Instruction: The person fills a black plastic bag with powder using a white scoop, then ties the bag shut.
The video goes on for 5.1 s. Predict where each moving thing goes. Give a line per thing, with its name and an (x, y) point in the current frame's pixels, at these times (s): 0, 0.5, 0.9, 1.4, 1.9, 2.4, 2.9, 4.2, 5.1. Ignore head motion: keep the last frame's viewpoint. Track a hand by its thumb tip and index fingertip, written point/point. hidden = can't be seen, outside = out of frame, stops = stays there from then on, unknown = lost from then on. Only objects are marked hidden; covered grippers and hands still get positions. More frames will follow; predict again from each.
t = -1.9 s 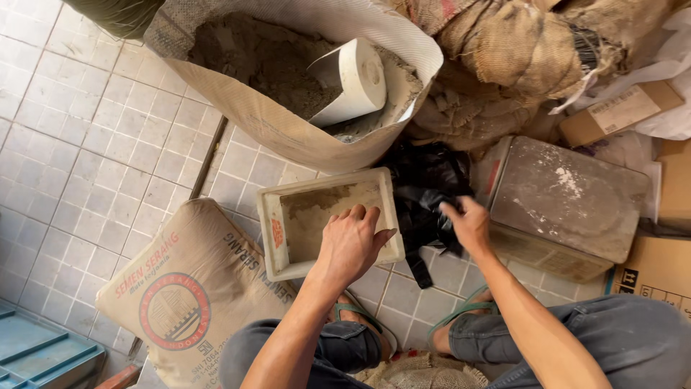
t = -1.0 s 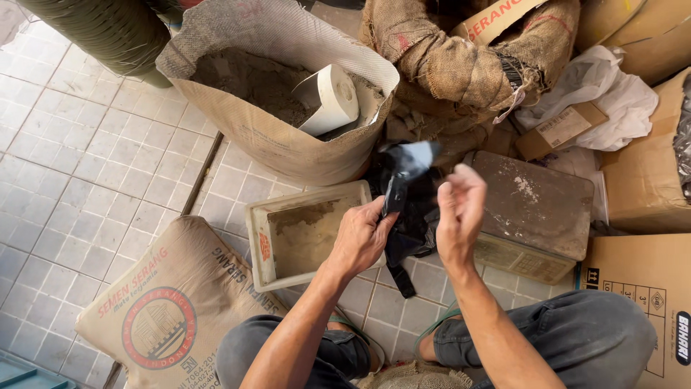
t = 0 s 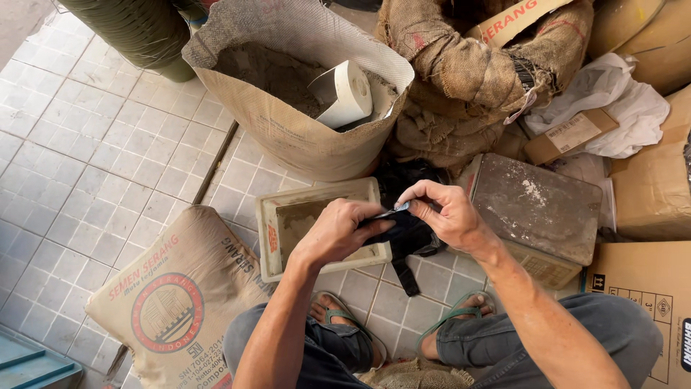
black plastic bag: (395, 225) (394, 225) (400, 217) (408, 217) (393, 213) (391, 209) (388, 229) (339, 234) (323, 237)
left hand: (389, 225)/(379, 231) (402, 220)/(401, 219) (402, 206)/(398, 213) (405, 220)/(389, 210) (358, 220)/(357, 216) (357, 228)/(345, 173) (337, 214)/(336, 208) (296, 226)/(300, 225) (288, 242)/(280, 223)
right hand: (404, 202)/(398, 204) (402, 195)/(403, 209) (412, 200)/(410, 190) (429, 208)/(426, 203) (416, 228)/(435, 229) (430, 204)/(425, 191) (412, 200)/(405, 192) (334, 262)/(330, 220) (364, 256)/(342, 231)

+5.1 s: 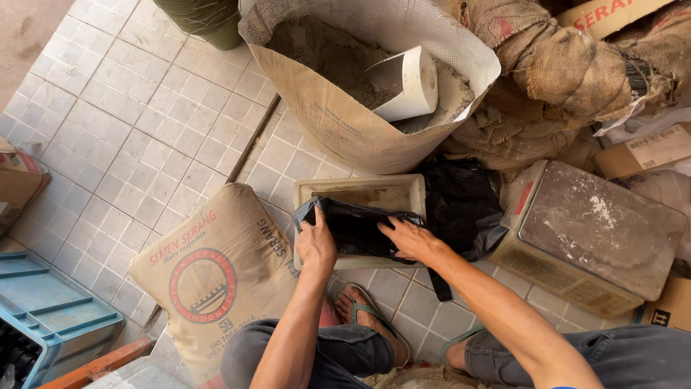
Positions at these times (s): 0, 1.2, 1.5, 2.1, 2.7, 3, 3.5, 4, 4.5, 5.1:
black plastic bag: (358, 229) (374, 223) (369, 223) (367, 220) (354, 216) (357, 215) (359, 221) (360, 224) (351, 224) (369, 230)
white plastic scoop: (405, 85) (372, 31) outside (328, 42) (357, 78) (370, 88) (386, 84) (447, 63) (406, 222) (364, 218)
left hand: (322, 231)/(315, 209) (370, 215)/(354, 216) (371, 208)/(352, 218) (358, 195)/(343, 195) (353, 192)/(339, 184) (350, 194)/(340, 190) (345, 199)/(342, 202) (329, 204)/(329, 197) (329, 203)/(335, 213) (331, 206)/(339, 213)
right hand: (399, 254)/(379, 225) (380, 50)/(394, 34) (326, 22)/outside (364, 61)/(347, 31) (387, 84)/(376, 60) (392, 92)/(397, 70) (417, 84)/(423, 70) (501, 85)/(521, 67) (434, 232)/(439, 216) (358, 228)/(358, 227)

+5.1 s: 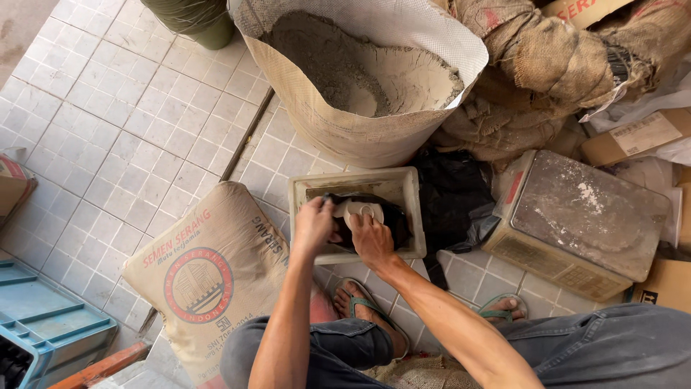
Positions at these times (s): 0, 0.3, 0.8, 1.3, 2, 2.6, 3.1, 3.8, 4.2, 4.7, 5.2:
black plastic bag: (367, 224) (346, 224) (352, 222) (356, 221) (351, 220) (357, 220) (358, 221) (356, 223) (348, 225) (363, 218) (341, 223)
white plastic scoop: (362, 213) (367, 204) (426, 179) (457, 28) (436, 68) (401, 80) (393, 70) (447, 115) (407, 211) (345, 210) (363, 210)
left hand: (329, 202)/(337, 209) (308, 208)/(314, 217) (310, 201)/(315, 209) (318, 195)/(322, 209) (327, 193)/(331, 203) (333, 189)/(337, 199) (322, 195)/(326, 204) (317, 202)/(319, 215) (317, 202)/(325, 205) (313, 201)/(323, 202) (310, 201)/(317, 201)
right hand: (356, 223)/(356, 222) (366, 226)/(366, 215) (457, 208)/(480, 188) (451, 41)/(463, 21) (427, 65)/(451, 44) (396, 73)/(420, 60) (421, 66)/(434, 70) (509, 122)/(514, 117) (435, 215)/(445, 209) (339, 228)/(344, 224) (375, 224)/(397, 222)

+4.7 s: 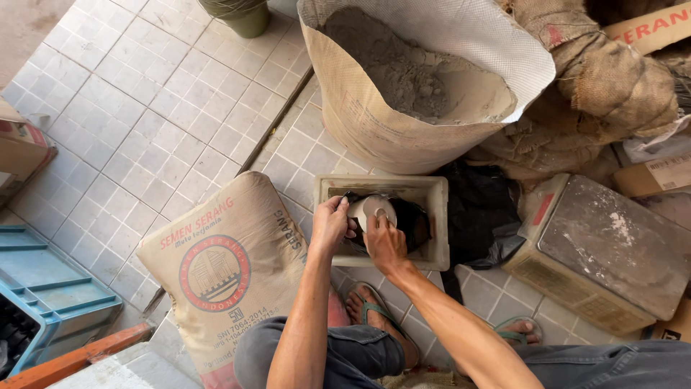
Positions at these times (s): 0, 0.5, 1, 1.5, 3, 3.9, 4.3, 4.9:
black plastic bag: (393, 224) (370, 227) (386, 221) (387, 220) (386, 219) (374, 222) stops
white plastic scoop: (374, 213) (394, 216) (509, 115) (431, 87) (449, 63) (419, 221) (386, 209) (437, 196)
right hand: (365, 231)/(372, 228) (406, 231)/(428, 231) (546, 149)/(579, 158) (439, 85)/(464, 81) (481, 62)/(501, 72) (438, 226)/(455, 228) (379, 228)/(397, 209) (482, 204)/(493, 212)

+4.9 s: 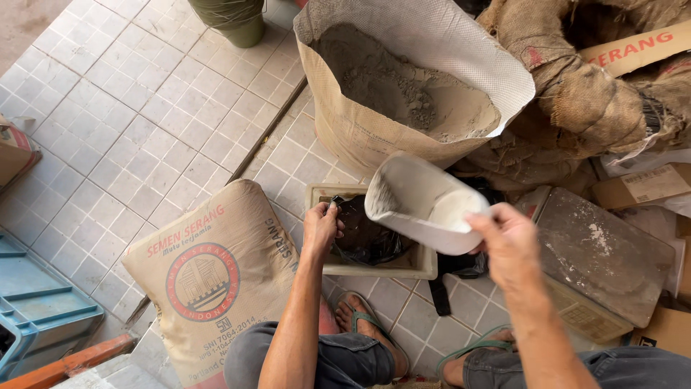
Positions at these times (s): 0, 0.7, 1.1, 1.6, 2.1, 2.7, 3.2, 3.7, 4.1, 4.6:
black plastic bag: (367, 232) (375, 229) (374, 227) (365, 218) (374, 226) stops
white plastic scoop: (425, 204) (418, 101) (418, 101) (418, 101) (418, 101) (414, 100) (430, 69) (402, 88) (419, 74) (489, 86)
left hand: (334, 207)/(341, 212) (338, 208)/(345, 214) (340, 208)/(346, 214) (334, 199)/(342, 210) (344, 217)/(343, 225) (344, 208)/(349, 217) (341, 206)/(348, 214) (340, 204)/(347, 211) (338, 204)/(345, 210) (334, 203)/(339, 212)
right hand: (468, 212)/(479, 220) (496, 151)/(495, 160) (403, 239)/(414, 234) (396, 216)/(395, 221) (417, 218)/(419, 219) (426, 81)/(455, 87) (437, 76)/(459, 63) (416, 86)/(432, 84) (447, 77)/(463, 80) (555, 111)/(558, 106)

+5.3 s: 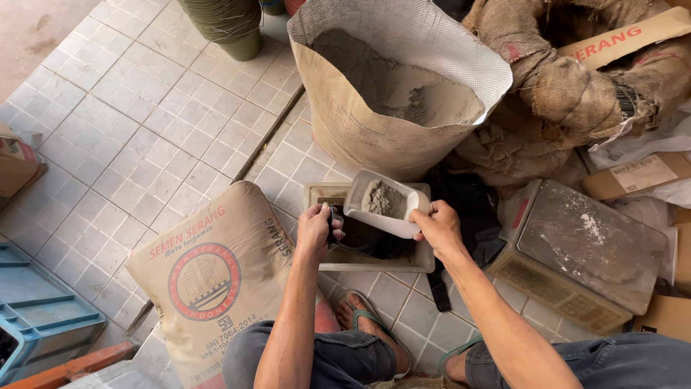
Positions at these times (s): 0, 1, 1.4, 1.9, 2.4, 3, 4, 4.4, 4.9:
black plastic bag: (369, 236) (370, 231) (381, 225) (382, 226) (380, 218) (607, 221) (663, 244) (669, 245) (652, 225)
white plastic scoop: (388, 204) (409, 217) (436, 111) (414, 100) stops
left hand: (326, 205)/(335, 210) (334, 206)/(342, 212) (332, 203)/(336, 215) (335, 206)/(343, 212) (348, 194)/(354, 204) (570, 170)/(565, 182) (660, 219)/(642, 220) (676, 226)/(642, 224) (627, 177)/(600, 197)
right hand: (412, 216)/(422, 215) (412, 233)/(419, 219) (469, 149)/(494, 138) (445, 176)/(456, 175) (410, 204)/(410, 209) outside outside outside outside

